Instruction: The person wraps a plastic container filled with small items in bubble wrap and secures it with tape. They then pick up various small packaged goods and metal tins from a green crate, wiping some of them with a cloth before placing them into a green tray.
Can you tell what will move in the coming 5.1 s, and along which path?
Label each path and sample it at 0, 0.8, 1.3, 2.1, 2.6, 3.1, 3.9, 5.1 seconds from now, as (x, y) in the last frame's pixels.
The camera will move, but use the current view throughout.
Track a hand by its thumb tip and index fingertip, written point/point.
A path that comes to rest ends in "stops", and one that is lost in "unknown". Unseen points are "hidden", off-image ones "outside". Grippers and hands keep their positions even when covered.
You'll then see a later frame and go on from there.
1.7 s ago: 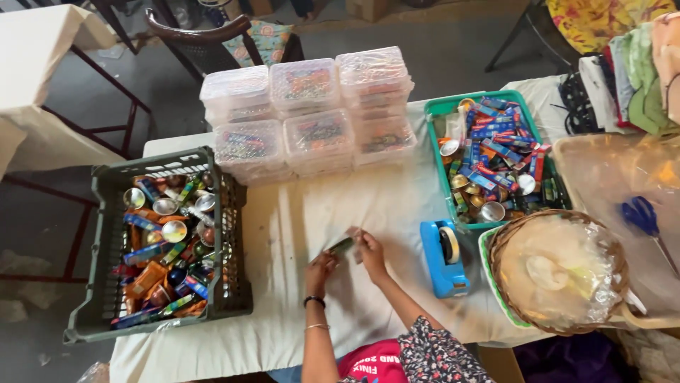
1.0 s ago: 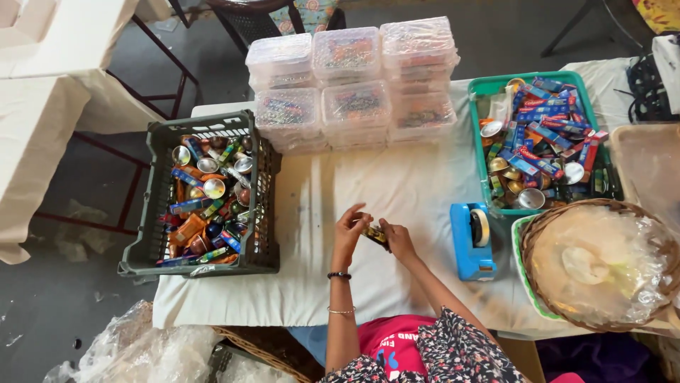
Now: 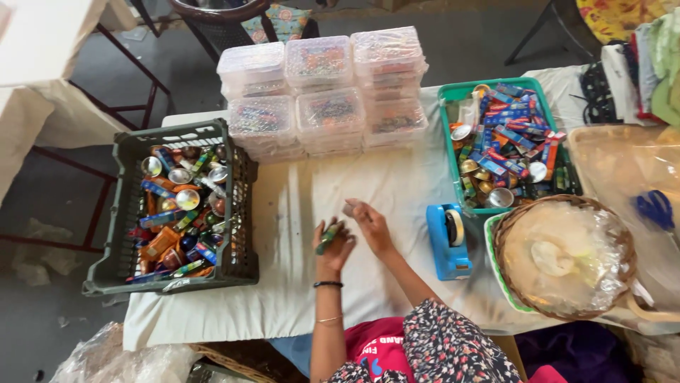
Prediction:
small dark green bottle-shaped sachet: (328, 236) (353, 245) (370, 250) (367, 229) (372, 225) (376, 217) (384, 217) (385, 211)
small brown cloth: (352, 209) (335, 227) (353, 222) (388, 222) (378, 238) (386, 241) hidden hidden
left hand: (322, 222)/(332, 217) (326, 218)/(339, 207) (333, 213)/(357, 200) (353, 229)/(357, 224) (373, 227)/(358, 204) (333, 215)/(332, 204) (201, 228)/(182, 216) (226, 208)/(215, 193)
right hand: (357, 208)/(348, 201) (339, 243)/(331, 236) (351, 219)/(360, 200) (381, 215)/(382, 224) (388, 213)/(371, 222) (387, 221)/(382, 224) (401, 220)/(398, 215) (377, 235)/(373, 235)

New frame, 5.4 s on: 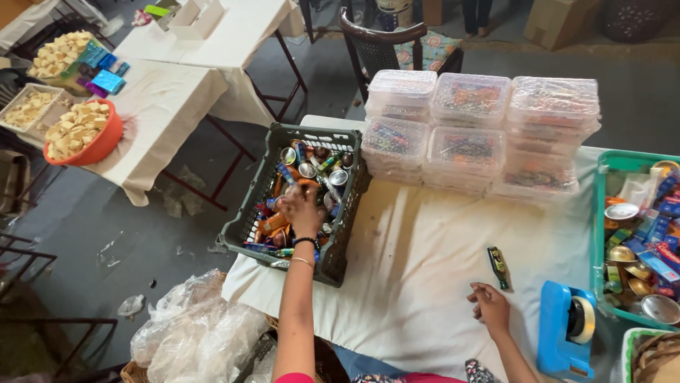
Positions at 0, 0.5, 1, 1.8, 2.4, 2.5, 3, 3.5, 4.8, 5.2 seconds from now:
small brown cloth: hidden hidden hidden (482, 301) (502, 314) (504, 316) (510, 316) (587, 318) (509, 276) (509, 276)
long thin white packet: hidden hidden (298, 177) (409, 249) (416, 263) (416, 265) (430, 265) (650, 226) stops
left hand: (317, 208)/(310, 189) (321, 210)/(330, 195) (309, 188)/(295, 177) (394, 260)/(384, 245) (399, 272)/(394, 269) (400, 274)/(394, 271) (396, 274)/(382, 279) (319, 285)/(321, 294) (458, 314)/(449, 315) (636, 258)/(618, 245)
right hand: (475, 287)/(470, 286) (473, 287)/(468, 286) (469, 284)/(463, 283) (478, 280)/(470, 272) (505, 289)/(497, 285) (506, 290)/(498, 286) (516, 287)/(508, 287) (641, 299)/(667, 291) (679, 279)/outside outside

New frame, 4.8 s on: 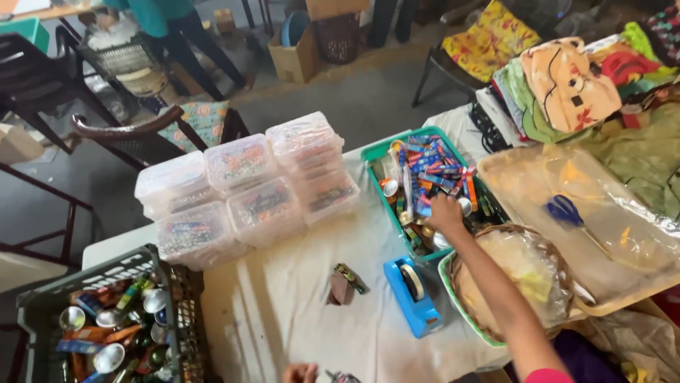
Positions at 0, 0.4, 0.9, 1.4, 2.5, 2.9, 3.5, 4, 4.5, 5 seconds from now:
small blue toothpaste box: hidden (312, 308) (322, 344) stops
bunch of blue toothpaste boxes: hidden hidden hidden hidden (391, 193) (334, 251) (304, 260) stops
left hand: (322, 350)/(316, 357) (390, 230)/(379, 225) (431, 199)/(407, 186) (422, 204)/(407, 184) (307, 260)/(291, 261) (311, 354)/(313, 333) outside outside/(119, 376) outside/(271, 371) outside
right hand: (424, 223)/(434, 202) (446, 192)/(459, 181) (442, 172)/(438, 159) (425, 177)/(419, 156) (401, 204)/(394, 190) (340, 257)/(335, 240) (177, 341)/(175, 339) (192, 349)/(176, 350) (172, 349)/(163, 349) (242, 313)/(231, 297)

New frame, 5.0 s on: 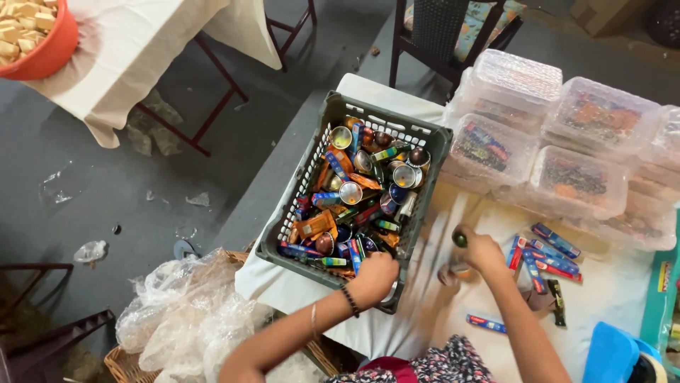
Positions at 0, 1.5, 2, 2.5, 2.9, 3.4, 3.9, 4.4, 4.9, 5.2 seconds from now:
dark green round metal tin: (460, 238) hidden hidden hidden (454, 217) stops
purple round metal tin: hidden hidden (369, 200) (373, 224) (462, 252) (434, 236) stops
dark purple round metal tin: (418, 156) hidden hidden (467, 200) (459, 237) hidden hidden hidden hidden hidden
copper round metal tin: hidden hidden hidden (453, 214) (442, 259) stops
blue round metal tin: hidden hidden hidden hidden (356, 193) (356, 193) (390, 201) (424, 209) (460, 217) hidden
left hand: (389, 276)/(391, 272) (399, 208)/(403, 201) (369, 206)/(377, 189) (365, 219)/(354, 176) (451, 246)/(455, 217) (338, 252)/(342, 232) (331, 230)/(332, 219) (342, 185)/(337, 185) (337, 191)/(331, 184) (452, 236)/(450, 209)
right hand: (462, 249)/(460, 226) (402, 178)/(390, 171) (408, 171)/(406, 165) (450, 217)/(446, 202) (478, 224)/(472, 218) (448, 219)/(446, 206) (352, 216)/(343, 212) (361, 206)/(358, 203) (446, 233)/(450, 219) (468, 218)/(460, 204)

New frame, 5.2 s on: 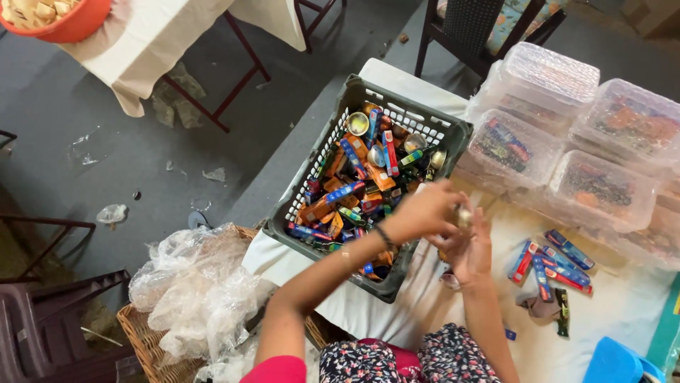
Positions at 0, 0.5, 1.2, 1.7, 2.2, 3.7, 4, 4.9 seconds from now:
left hand: (455, 231)/(456, 203) (350, 230)/(348, 228) (353, 209)/(367, 205) (355, 200)/(365, 190) (350, 187)/(355, 174) (355, 175)/(356, 170) (356, 172)/(356, 169) (350, 167)/(348, 163)
right hand: (473, 214)/(467, 199) (496, 238)/(466, 236) (367, 270)/(369, 270) (379, 220)/(380, 219) (375, 266)/(375, 267) (368, 241)/(370, 240) (364, 250)/(367, 247) (332, 254)/(333, 252)

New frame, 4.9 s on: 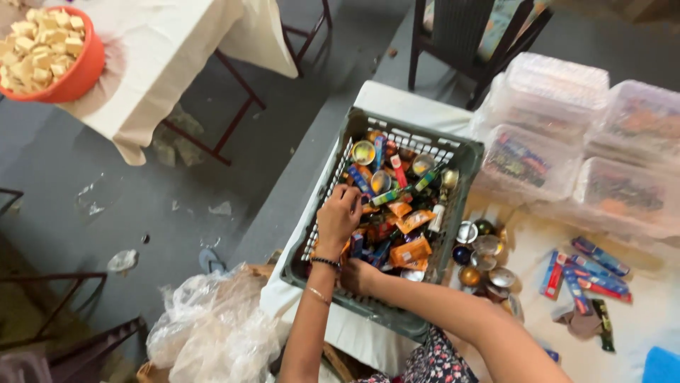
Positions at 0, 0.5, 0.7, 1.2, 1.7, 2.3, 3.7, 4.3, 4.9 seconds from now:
long thin white packet: hidden hidden hidden hidden hidden hidden (595, 275) (548, 286) (551, 259)
bunch of blue toothpaste boxes: (594, 276) (594, 276) (594, 276) (594, 276) (594, 276) (594, 276) (594, 276) (594, 276) (607, 250)
silver round metal tin: hidden (381, 239) (466, 215) (480, 222) (493, 228) (493, 228) (493, 228) (493, 228) (496, 218)
left hand: (359, 197)/(357, 193) (358, 198)/(354, 195) (356, 198)/(352, 195) (358, 202)/(360, 190) (338, 187)/(331, 169) (332, 187)/(330, 176) (336, 194)/(339, 183) (491, 299)/(498, 289) (509, 254)/(517, 239)
right hand: (348, 283)/(349, 280) (387, 254)/(387, 230) (467, 231)/(469, 206) (464, 208)/(465, 196) (336, 256)/(337, 252) (383, 221)/(388, 218) (603, 301)/(607, 294) (601, 302)/(603, 303) (558, 270)/(568, 246)

